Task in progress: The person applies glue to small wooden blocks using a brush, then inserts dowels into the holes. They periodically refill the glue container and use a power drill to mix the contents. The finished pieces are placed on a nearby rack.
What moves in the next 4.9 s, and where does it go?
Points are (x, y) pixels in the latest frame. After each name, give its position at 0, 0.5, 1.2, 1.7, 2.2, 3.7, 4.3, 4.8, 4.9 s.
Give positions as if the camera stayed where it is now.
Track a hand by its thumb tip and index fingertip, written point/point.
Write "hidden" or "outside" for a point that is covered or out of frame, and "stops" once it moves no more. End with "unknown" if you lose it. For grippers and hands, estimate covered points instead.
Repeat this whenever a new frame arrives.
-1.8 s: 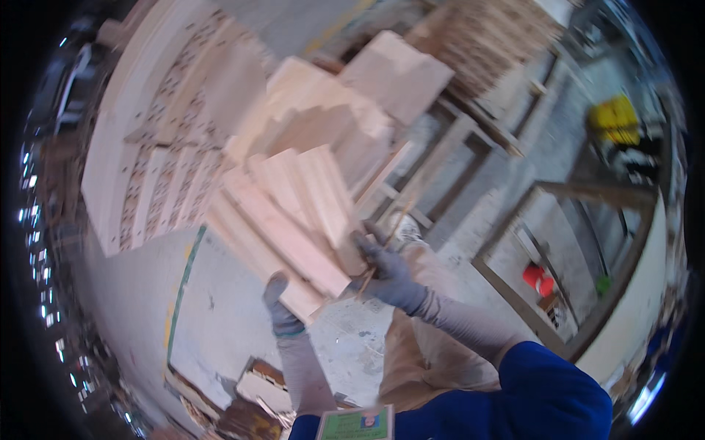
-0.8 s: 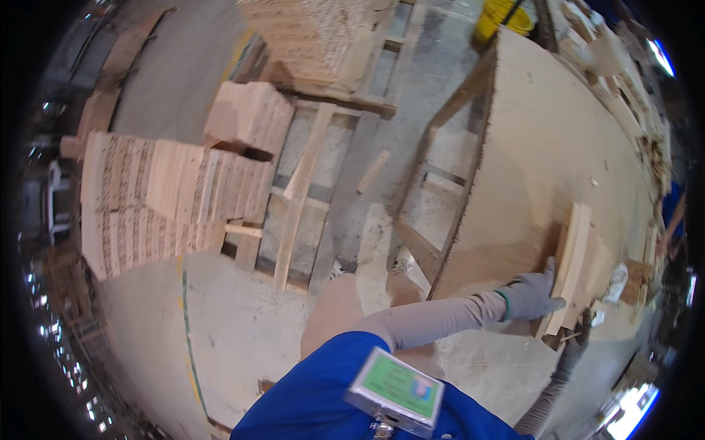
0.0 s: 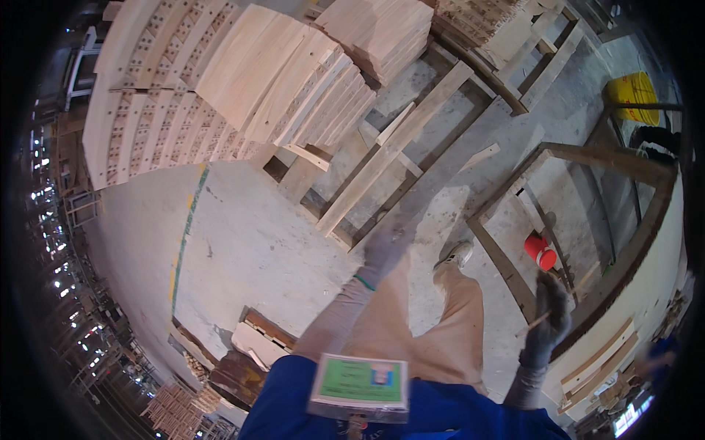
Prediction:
pair of drilled wooden blocks: (394, 123) (394, 123) (395, 119) (312, 197) (323, 184) outside (606, 431) (583, 405) (581, 402)
thin wooden glue brush: (545, 315) hidden hidden hidden hidden (595, 394) (582, 412) (573, 423) (575, 419)
flat brown glue paddle: (479, 157) (479, 157) (479, 157) (503, 166) (497, 173) (590, 385) (586, 370) stops
left hand: (409, 232)/(399, 216) (361, 179)/(356, 167) (396, 126)/(389, 120) (321, 192)/(308, 193) (329, 187)/(330, 185) unknown
right hand: (539, 294)/(546, 278) (493, 185)/(499, 187) (483, 164)/(478, 162) (504, 171)/(505, 176) (497, 177)/(503, 180) (585, 393)/(589, 390) (578, 423)/(586, 414) (578, 422)/(581, 414) (580, 417)/(583, 410)

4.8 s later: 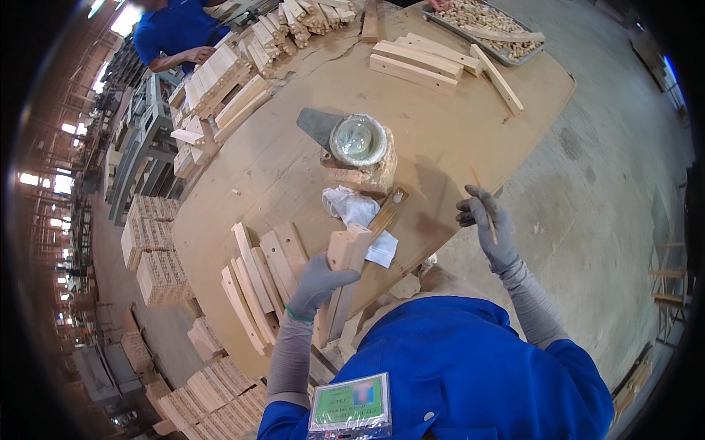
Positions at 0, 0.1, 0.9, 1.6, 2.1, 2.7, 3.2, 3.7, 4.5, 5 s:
pair of drilled wooden blocks: (343, 280) (349, 279) (354, 272) (397, 245) (382, 260) (385, 263) (393, 254) (396, 253) (394, 252) (376, 269)
thin wooden glue brush: (485, 206) (477, 201) (454, 221) (494, 150) (495, 188) (501, 163) (484, 110) (472, 108) (482, 120) (496, 172)
flat brown glue paddle: (382, 217) (382, 217) (397, 215) (419, 188) (411, 187) (404, 191) (397, 199) (396, 200) (394, 197) (391, 188)
left hand: (352, 275)/(351, 258) (360, 271)/(355, 258) (369, 279)/(362, 253) (416, 267)/(410, 220) (397, 284)/(396, 238) (398, 285)/(394, 242) (405, 279)/(395, 239) (408, 280)/(396, 237) (409, 277)/(397, 240) (386, 285)/(384, 249)
right hand: (472, 202)/(465, 190) (464, 197)/(459, 186) (440, 220)/(434, 210) (529, 161)/(497, 148) (509, 199)/(517, 184) (523, 168)/(524, 158) (469, 116)/(458, 113) (451, 123)/(444, 124) (466, 129)/(460, 128) (501, 178)/(507, 163)

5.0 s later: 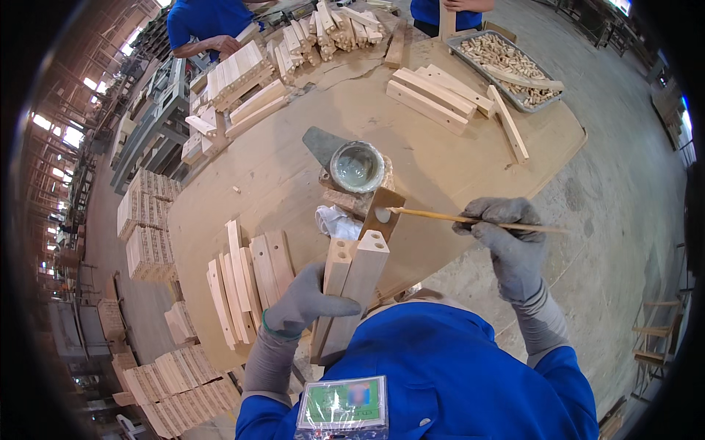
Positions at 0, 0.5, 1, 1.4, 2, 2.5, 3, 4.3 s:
pair of drilled wooden blocks: (349, 291) (349, 295) (349, 296) (369, 275) (372, 276) (372, 275) (369, 271) (414, 217)
thin wooden glue brush: (476, 221) (466, 237) (466, 231) (442, 204) (438, 183) (447, 188) (449, 182) (442, 224)
flat brown glue paddle: (380, 217) (385, 220) (387, 222) (387, 224) (377, 233) (384, 225) (382, 221) (287, 174)
left hand: (355, 308)/(361, 275) (352, 312)/(363, 272) (353, 312)/(363, 272) (376, 305)/(371, 262) (378, 305)/(371, 265) (377, 304)/(371, 261) (378, 299)/(370, 259) (311, 240)/(324, 201)
right hand: (480, 228)/(489, 214) (461, 253)/(473, 246) (469, 246)/(475, 243) (449, 184)/(454, 179) (405, 201)/(419, 198) (424, 196)/(429, 193) (419, 197)/(424, 191) (408, 242)/(429, 215)

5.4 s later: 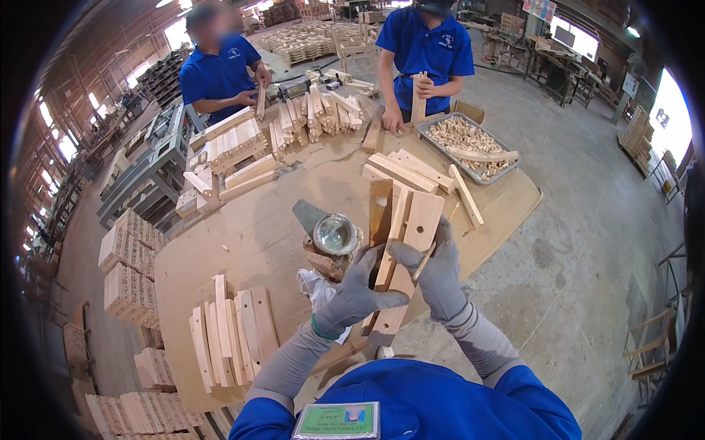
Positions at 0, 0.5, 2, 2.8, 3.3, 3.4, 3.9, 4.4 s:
pair of drilled wooden blocks: (405, 255) (368, 272) (310, 317) (315, 325) (314, 320) (314, 320) (320, 316) (322, 321)
thin wooden glue brush: (425, 258) (400, 279) (420, 281) (432, 238) (434, 258) (434, 258) (411, 233) (390, 215)
flat brown glue paddle: (380, 213) (354, 209) (359, 261) (362, 268) (362, 265) (362, 264) (350, 256) (349, 272)
left hand: (405, 299)/(394, 247) (388, 296)/(379, 260) (297, 363)/(333, 318) (302, 364)/(334, 318) (303, 361)/(336, 313) (303, 361)/(336, 313) (318, 355)/(334, 303) (319, 362)/(336, 302)
right hand: (395, 248)/(422, 213) (368, 297)/(387, 248) (410, 292)/(426, 286) (434, 240)/(437, 231) (432, 266)/(439, 255) (431, 266)/(438, 256) (424, 219)/(423, 208) (365, 243)/(362, 233)

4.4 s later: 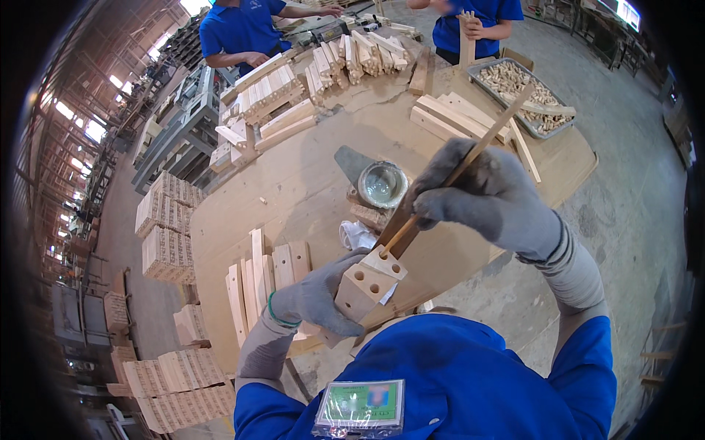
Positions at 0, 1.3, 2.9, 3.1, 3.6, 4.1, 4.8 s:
pair of drilled wooden blocks: (366, 288) (371, 284) (358, 270) (366, 273) (366, 274) (367, 271) (374, 272)
thin wooden glue brush: (458, 170) (444, 166) (504, 182) (492, 154) (477, 166) (488, 164) (444, 165)
flat brown glue paddle: (399, 231) (407, 238) (404, 205) (404, 203) (402, 204) (403, 203) hidden
left hand: (359, 336)/(383, 265) (365, 333)/(393, 269) (354, 318)/(384, 265) (363, 320)/(384, 250) (363, 321)/(382, 253) (366, 317)/(381, 247) (374, 315)/(386, 249)
right hand: (426, 206)/(421, 191) (415, 212)/(405, 195) (514, 191)/(522, 181) (473, 169)/(481, 155) (436, 197)/(440, 193) (460, 173)/(459, 171) (423, 197)/(424, 189)

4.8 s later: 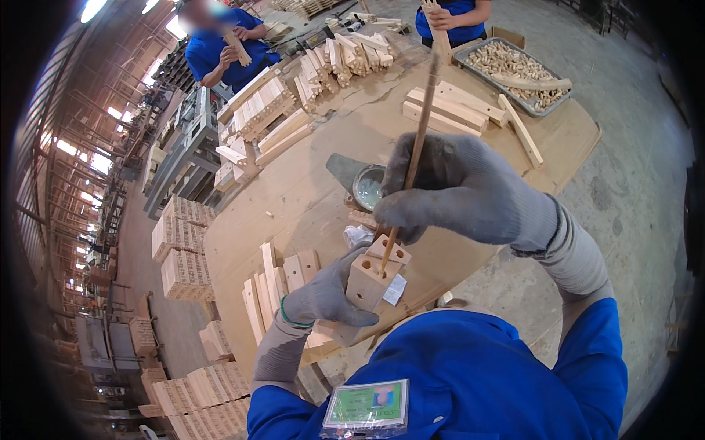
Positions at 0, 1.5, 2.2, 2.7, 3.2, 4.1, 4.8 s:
pair of drilled wooden blocks: (372, 278) (337, 294) (333, 298) (349, 298) (273, 277) (371, 176) (456, 97)
thin wooden glue brush: (412, 170) (471, 196) (478, 195) (416, 202) (441, 161) (447, 169) (463, 82)
flat brown glue paddle: hidden (390, 220) (383, 216) (376, 216) (258, 206) (272, 154) (237, 240)
left hand: (375, 321)/(383, 254) (348, 333)/(368, 274) (348, 331)/(369, 273) (366, 326)/(368, 257) (262, 253)/(276, 215) (342, 179)/(336, 159) (254, 258)/(259, 241)
right hand: (390, 208)/(396, 197) (454, 206)/(469, 196) (482, 209)/(488, 196) (395, 239)/(388, 213) (457, 163)/(443, 130) (400, 231)/(415, 178) (447, 114)/(448, 96)

